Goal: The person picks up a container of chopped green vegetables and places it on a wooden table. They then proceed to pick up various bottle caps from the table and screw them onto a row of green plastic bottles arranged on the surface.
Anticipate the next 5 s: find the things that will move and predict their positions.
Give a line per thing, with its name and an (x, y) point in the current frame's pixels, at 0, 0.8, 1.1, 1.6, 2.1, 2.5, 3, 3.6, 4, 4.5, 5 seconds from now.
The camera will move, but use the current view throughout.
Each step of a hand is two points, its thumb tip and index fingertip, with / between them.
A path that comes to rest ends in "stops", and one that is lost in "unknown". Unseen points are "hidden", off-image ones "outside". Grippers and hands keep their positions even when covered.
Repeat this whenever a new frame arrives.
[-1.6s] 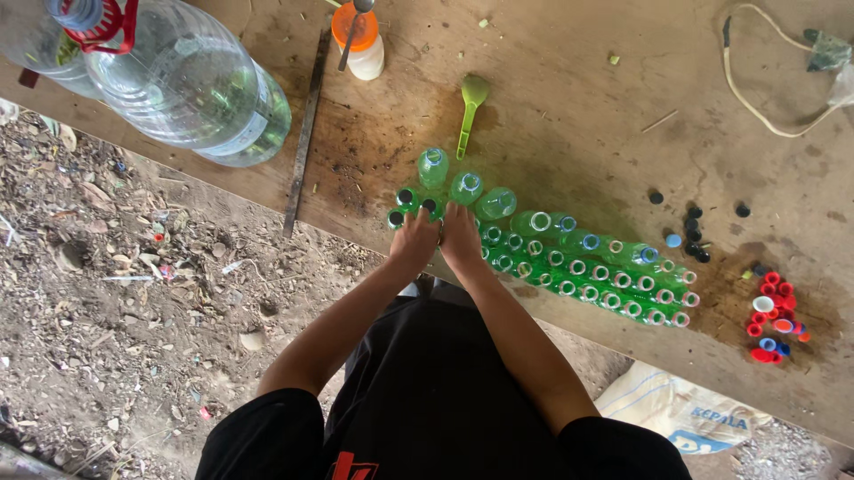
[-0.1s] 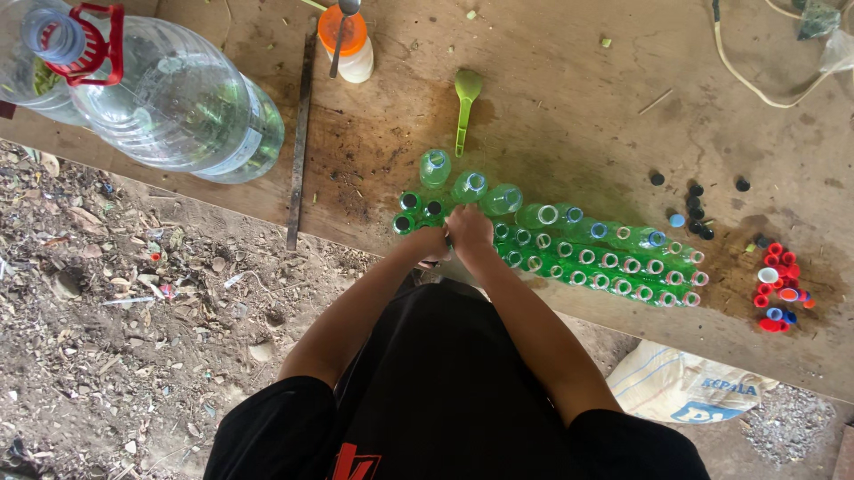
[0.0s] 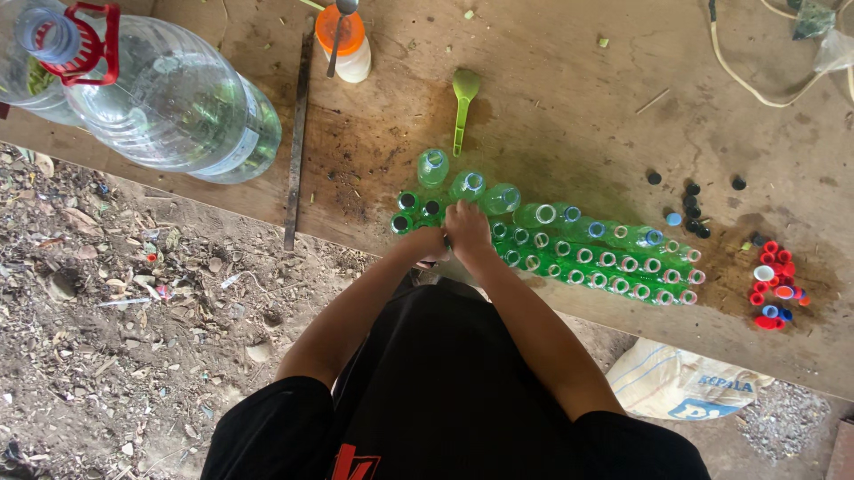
handful of black bottle caps: hidden (429, 259) (429, 257) (430, 254) (431, 255) (431, 256) (442, 232) (448, 240) (449, 263) stops
left hand: (447, 259)/(447, 246) (445, 259)/(450, 227) (446, 257)/(448, 238) (447, 256)/(449, 235) (450, 256)/(449, 248) (451, 254)/(449, 246) (463, 213)/(462, 227) (465, 211)/(471, 227) (472, 246)/(465, 217) (474, 252)/(471, 218) (471, 255)/(468, 222)
right hand: (448, 224)/(455, 216) (448, 227)/(456, 220) (448, 227)/(457, 218) (449, 226)/(458, 219) (449, 225)/(462, 217) (449, 224)/(459, 220) (466, 227)/(459, 217) (481, 225)/(493, 215) (477, 228)/(488, 210) (478, 231)/(479, 223) (481, 240)/(476, 227)

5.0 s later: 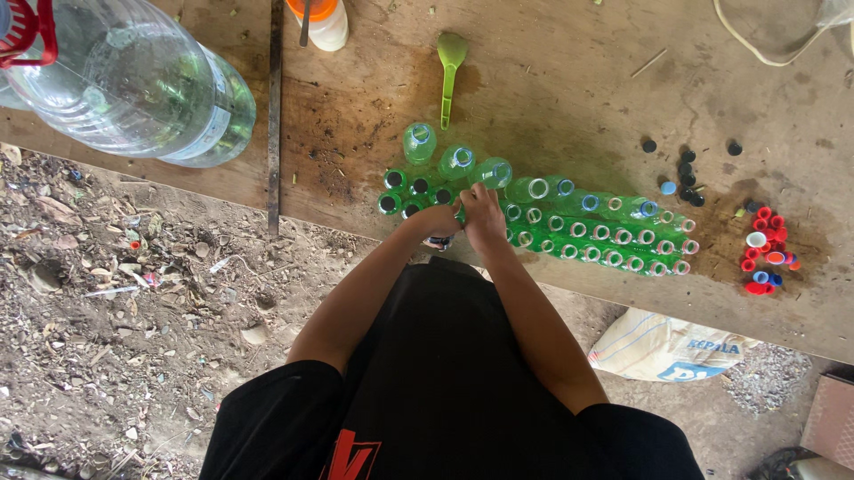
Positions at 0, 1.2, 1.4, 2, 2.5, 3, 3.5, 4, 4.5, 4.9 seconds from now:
handful of black bottle caps: (438, 241) (436, 232) (438, 231) (436, 231) (446, 250) (445, 247) (432, 249) (434, 262) stops
small green plastic bottle: hidden hidden hidden hidden hidden (471, 245) (471, 245) (472, 254) (457, 230) (456, 221)
left hand: (459, 229)/(455, 195) (450, 225)/(459, 195) (454, 225)/(461, 194) (455, 226)/(466, 204) (464, 242)/(467, 232) (465, 236)/(472, 234) (449, 244)/(466, 240) (453, 259)/(471, 252) (456, 259)/(454, 259) (451, 255)/(451, 257)
right hand: (469, 214)/(463, 200) (463, 207)/(472, 195) (469, 206)/(473, 194) (466, 203)/(476, 193) (467, 197)/(466, 207) (471, 184)/(477, 194) (481, 254)/(482, 248) (478, 243)/(482, 236) (461, 244)/(466, 242) (461, 226)/(466, 228)

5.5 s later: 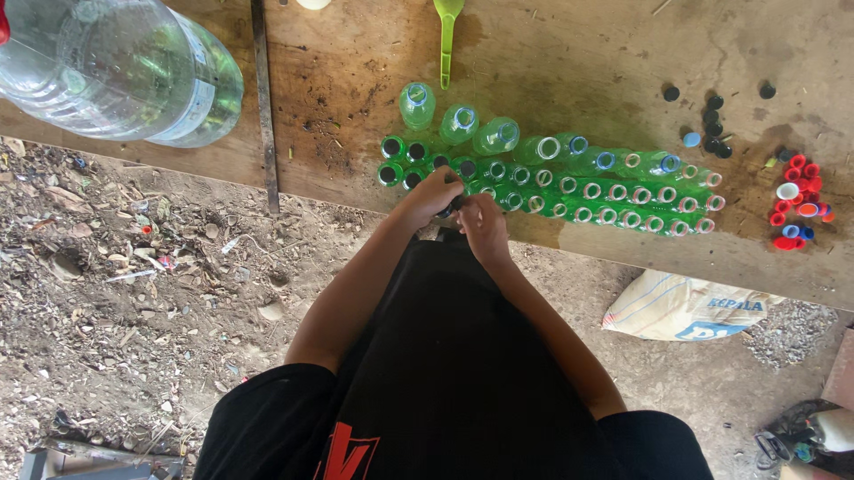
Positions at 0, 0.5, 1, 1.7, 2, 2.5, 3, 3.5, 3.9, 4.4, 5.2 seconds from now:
black bottle cap: (458, 203) (480, 196) (460, 189) (459, 190) (458, 189) (457, 191) (455, 192) stops
handful of black bottle caps: (447, 208) (445, 179) hidden hidden hidden hidden hidden hidden hidden (461, 207) hidden
left hand: (461, 187)/(461, 184) (455, 184)/(453, 184) (461, 217)/(451, 184) (465, 200)/(450, 175) (463, 203)/(450, 174) (463, 206)/(449, 174) (460, 205)/(449, 179) (456, 200)/(447, 177) (461, 209)/(445, 180) (458, 169)/(458, 181) (474, 214)/(465, 181)
right hand: (463, 209)/(466, 202) (473, 202)/(480, 192) (467, 191)/(459, 180) (461, 200)/(467, 190) (457, 195)/(468, 189) (467, 199)/(467, 193) (458, 196)/(465, 187) (452, 195)/(461, 190) (457, 195)/(470, 191) (467, 197)/(470, 181) (479, 203)/(482, 186)

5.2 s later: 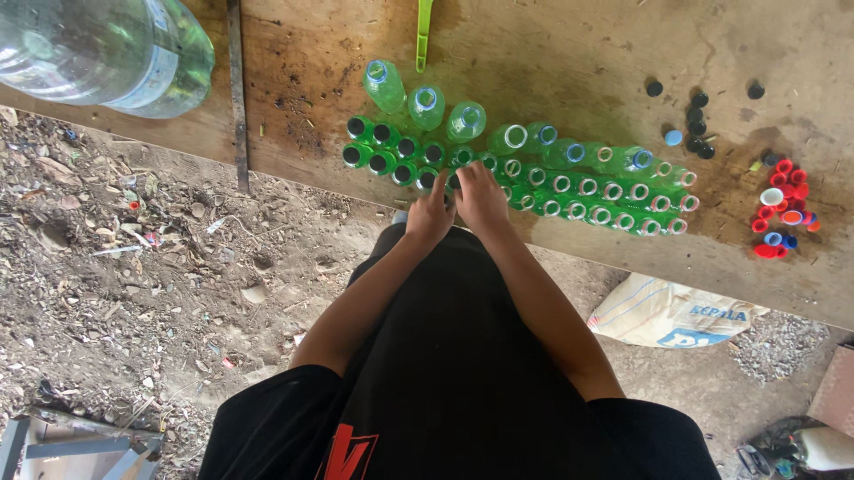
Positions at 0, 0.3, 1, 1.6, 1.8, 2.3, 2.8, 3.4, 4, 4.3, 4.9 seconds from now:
left hand: (453, 200)/(443, 166) (457, 198)/(443, 165) (461, 200)/(448, 170) (456, 197)/(446, 172) (453, 202)/(445, 168) (450, 193)/(445, 176) (451, 192)/(438, 161) (440, 171)/(436, 162) (437, 140)/(457, 145) (445, 144)/(447, 156) (442, 160)/(439, 154)
right hand: (456, 189)/(458, 172) (456, 191)/(453, 178) (457, 189)/(458, 180) (457, 189)/(454, 182) (456, 183)/(458, 178) (453, 184)/(458, 178) (445, 182)/(460, 178) (453, 175)/(448, 168) (447, 176)/(455, 161) (450, 169)/(459, 159) (457, 161)/(455, 149)

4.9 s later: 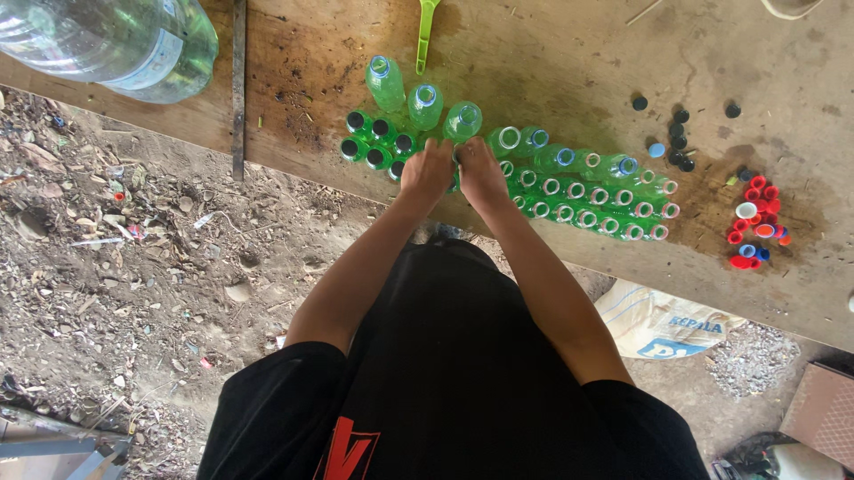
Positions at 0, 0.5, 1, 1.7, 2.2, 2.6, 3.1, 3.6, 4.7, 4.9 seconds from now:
left hand: (445, 160)/(442, 154) (444, 158)/(444, 157) (448, 164)/(446, 159) (449, 160)/(448, 161) (451, 157)/(449, 160) (462, 157)/(449, 155) (474, 126)/(484, 161) (468, 169)/(476, 147) (471, 170)/(469, 164) (473, 168)/(469, 162)
right hand: (460, 161)/(459, 149) (458, 169)/(462, 153) (454, 171)/(466, 152) (460, 169)/(465, 155) (463, 167)/(469, 156) (476, 163)/(481, 152) (474, 164)/(479, 148) (484, 172)/(486, 155) (483, 172)/(497, 171) (482, 179)/(498, 169)

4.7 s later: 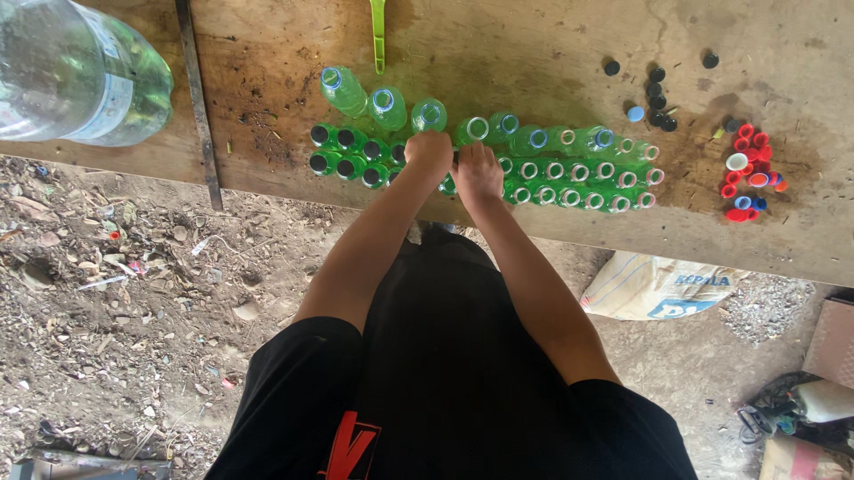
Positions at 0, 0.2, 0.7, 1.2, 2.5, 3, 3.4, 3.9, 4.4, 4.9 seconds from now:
black bottle cap: (456, 157) (455, 158) (453, 158) (453, 154) (440, 151) stops
left hand: (441, 161)/(439, 155) (443, 159)/(438, 153) (439, 162)/(440, 163) (443, 158)/(441, 161) (432, 162)/(430, 168) (429, 191)/(430, 174) (424, 184)/(425, 183) stops
right hand: (451, 162)/(465, 159) (451, 168)/(465, 156) (447, 160)/(458, 157) (449, 160)/(458, 156) (438, 174)/(442, 161) (440, 187)/(432, 170) (438, 181)/(444, 179) (442, 190)/(440, 179) (436, 187)/(438, 179) (435, 188)/(439, 177)

